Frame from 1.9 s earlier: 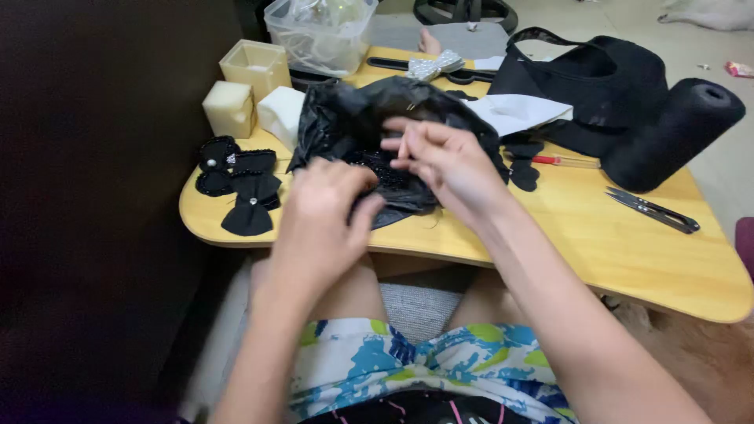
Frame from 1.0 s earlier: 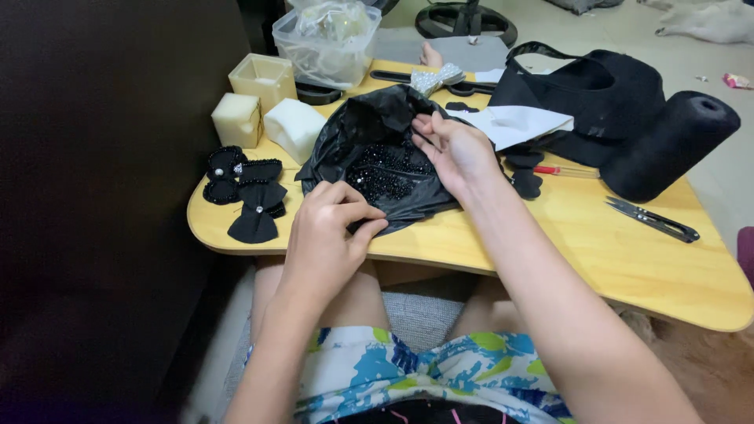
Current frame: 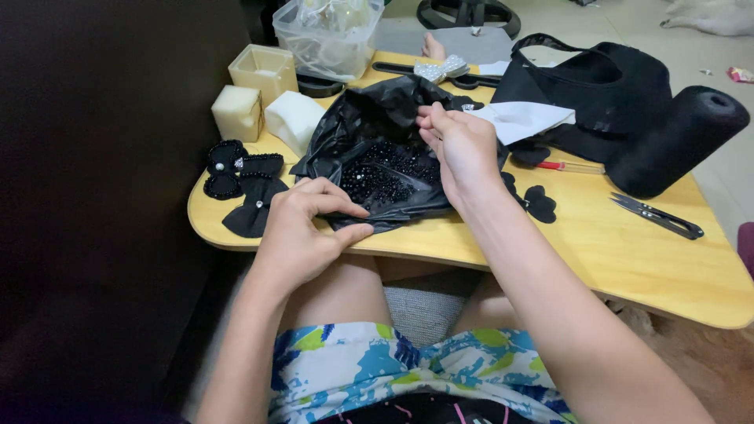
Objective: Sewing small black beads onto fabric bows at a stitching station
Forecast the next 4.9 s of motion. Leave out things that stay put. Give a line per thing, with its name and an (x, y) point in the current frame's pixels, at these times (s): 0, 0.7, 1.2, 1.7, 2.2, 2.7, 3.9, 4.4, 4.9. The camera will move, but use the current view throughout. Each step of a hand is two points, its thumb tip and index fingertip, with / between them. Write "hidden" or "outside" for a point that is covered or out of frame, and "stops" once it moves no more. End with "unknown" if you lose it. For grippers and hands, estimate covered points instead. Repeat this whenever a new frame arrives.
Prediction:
black plastic bag of beads: (383, 155) (413, 151) stops
threaded sewing needle: hidden (456, 166) (457, 169) (458, 170) (432, 177) (402, 185) (403, 185) (398, 190) (398, 192)
left hand: (367, 231)/(365, 217) (378, 196)/(367, 197) (382, 199)/(368, 203) (400, 192)/(388, 199) (403, 175)/(397, 180) (389, 167)/(394, 167) (387, 176)/(381, 163) (388, 177)/(373, 155) (388, 180)/(374, 156)
right hand: (438, 100)/(423, 126) (461, 169)/(441, 184) (458, 174)/(443, 187) (460, 175)/(443, 186) (447, 189)/(428, 190) (410, 202)/(394, 192) (412, 200)/(398, 190) (409, 204)/(394, 193) (409, 207)/(395, 197)

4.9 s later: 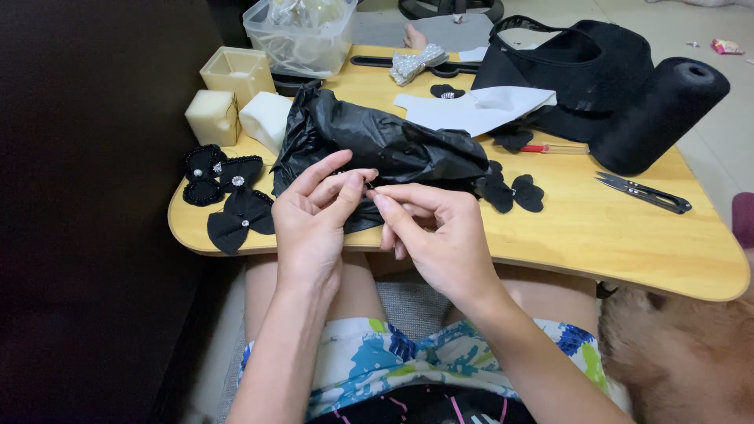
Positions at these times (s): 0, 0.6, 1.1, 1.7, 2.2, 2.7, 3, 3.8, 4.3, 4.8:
threaded sewing needle: (371, 187) (400, 150) (417, 127) (411, 131) (410, 134) (410, 132) (410, 132) (409, 132) (393, 152) (374, 176)
left hand: (361, 176)/(346, 152) (379, 195)/(351, 153) (353, 205)/(348, 191) (348, 205)/(349, 199) (356, 193)/(356, 191) (345, 206)/(347, 188) (345, 205)/(348, 191) (364, 190)/(360, 190) (370, 177)/(358, 181) (370, 171)/(355, 158)
right hand: (383, 202)/(368, 192) (382, 197)/(377, 187) (426, 137)/(422, 139) (417, 141)/(412, 146) (417, 142)/(412, 147) (416, 142)/(411, 148) (417, 142)/(411, 147) (415, 144)/(411, 148) (416, 132)/(410, 136) (380, 185)/(374, 182)

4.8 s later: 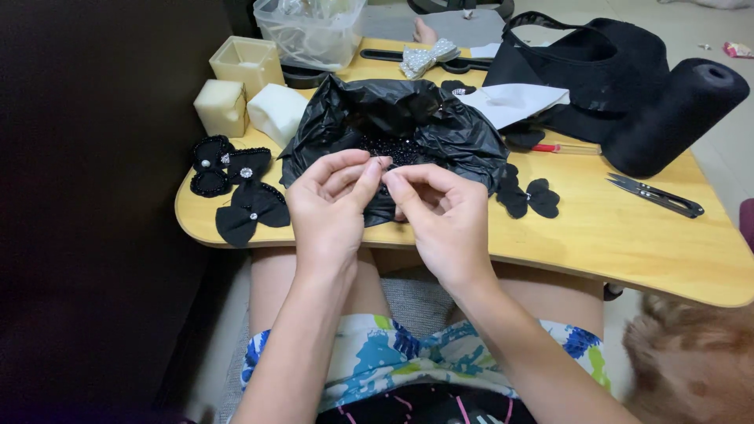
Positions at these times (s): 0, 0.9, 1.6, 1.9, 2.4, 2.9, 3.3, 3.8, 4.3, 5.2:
threaded sewing needle: (384, 172) (374, 167) (377, 170) (397, 166) (428, 160) (430, 156) (430, 154) (386, 176) (385, 176) hidden
left hand: (380, 166)/(365, 153) (363, 160)/(356, 153) (370, 166)/(359, 148) (382, 172)/(368, 150) (384, 169)/(380, 171) (370, 178)/(367, 175) (387, 176)/(376, 163) (376, 157)/(361, 144) (372, 154)/(362, 144) (401, 163)/(383, 152)
right hand: (390, 181)/(384, 178) (387, 185)/(374, 172) (386, 188)/(375, 177) (390, 186)/(381, 177) (428, 173)/(426, 156) (427, 172)/(427, 160) (428, 169)/(427, 160) (391, 187)/(388, 180) (395, 185)/(390, 178) (390, 176)/(406, 172)

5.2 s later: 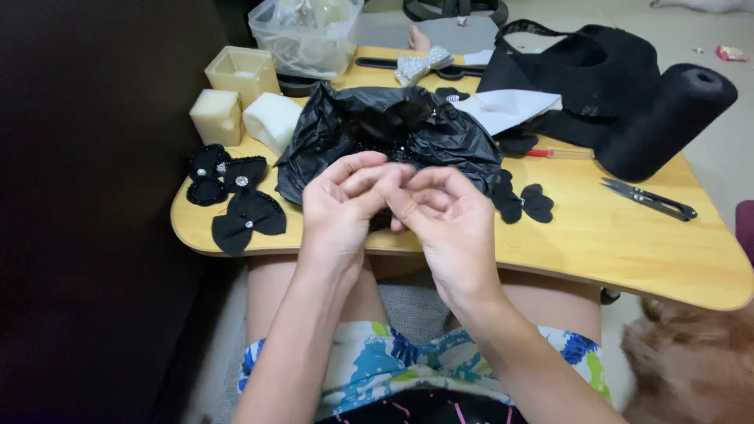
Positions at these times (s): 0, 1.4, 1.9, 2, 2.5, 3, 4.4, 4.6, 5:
black fabric bow with rhinestone: (249, 223) (251, 230) (281, 241) (300, 246) (308, 249) (324, 233) (362, 215) (364, 211) (368, 205)
threaded sewing needle: hidden (584, 112) (524, 120) (508, 99) hidden hidden hidden hidden hidden
left hand: (397, 170)/(380, 159) (266, 187)/(247, 156) (312, 198)/(293, 171) (328, 209)/(314, 181) (337, 211)/(329, 192) (344, 196)/(352, 171) (356, 213)/(366, 199) (359, 206)/(364, 191) (365, 189)/(361, 178)
right hand: (386, 184)/(403, 180) (601, 110)/(578, 127) (528, 126)/(525, 125) (516, 112)/(513, 100) (324, 205)/(322, 209) (350, 200)/(341, 186) (395, 187)/(392, 173) (401, 180)/(399, 170) (381, 188)/(387, 179)

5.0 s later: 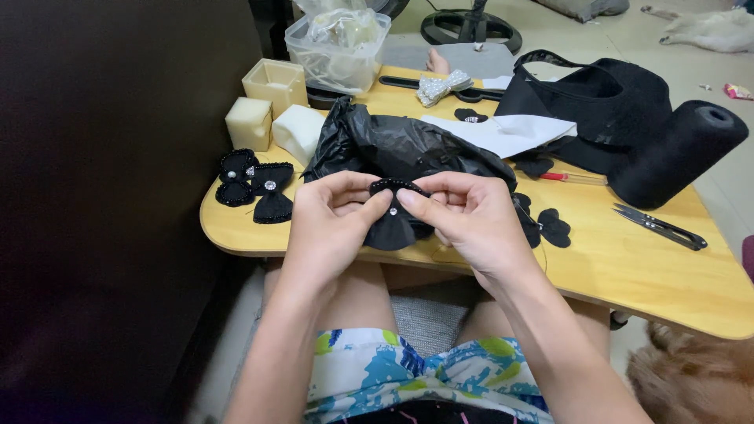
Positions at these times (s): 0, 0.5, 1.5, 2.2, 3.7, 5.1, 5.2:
black fabric bow with rhinestone: (392, 213) (404, 218) (401, 225) (399, 224) (397, 216) (411, 220) (413, 221)
left hand: (389, 198)/(386, 187) (404, 204)/(393, 187) (383, 199)/(387, 193) (382, 201)/(386, 196) (389, 193)/(385, 182) (390, 186)/(401, 183) (392, 187)/(401, 183)

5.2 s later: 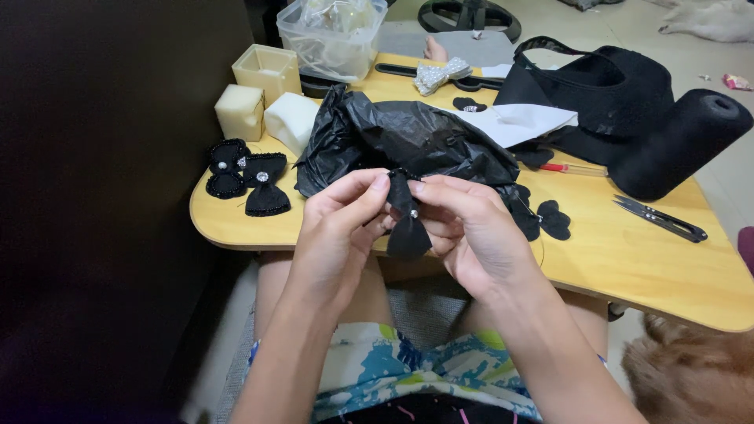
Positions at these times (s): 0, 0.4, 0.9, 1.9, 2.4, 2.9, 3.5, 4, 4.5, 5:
black fabric bow with rhinestone: (409, 214) (405, 214) (406, 223) (406, 228) (410, 228) (408, 227) (412, 233) (413, 233) (398, 229) (267, 213)
threaded sewing needle: hidden hidden hidden (412, 190) (413, 190) (411, 186) (408, 192) (413, 189) (416, 189) (471, 164)
left hand: (387, 179)/(396, 175) (382, 180)/(390, 179) (405, 200)/(401, 180) (390, 198)/(400, 193) (400, 205)/(405, 197) (396, 198)/(405, 197) (402, 201)/(407, 198) (402, 201)/(407, 198) (387, 199)/(394, 197) (244, 192)/(249, 182)
right hand: (412, 189)/(403, 181) (413, 187)/(406, 186) (415, 200)/(410, 193) (429, 199)/(418, 189) (423, 195)/(416, 187) (418, 193)/(413, 178) (419, 196)/(415, 185) (427, 188)/(420, 182) (425, 189)/(422, 186) (481, 174)/(474, 166)

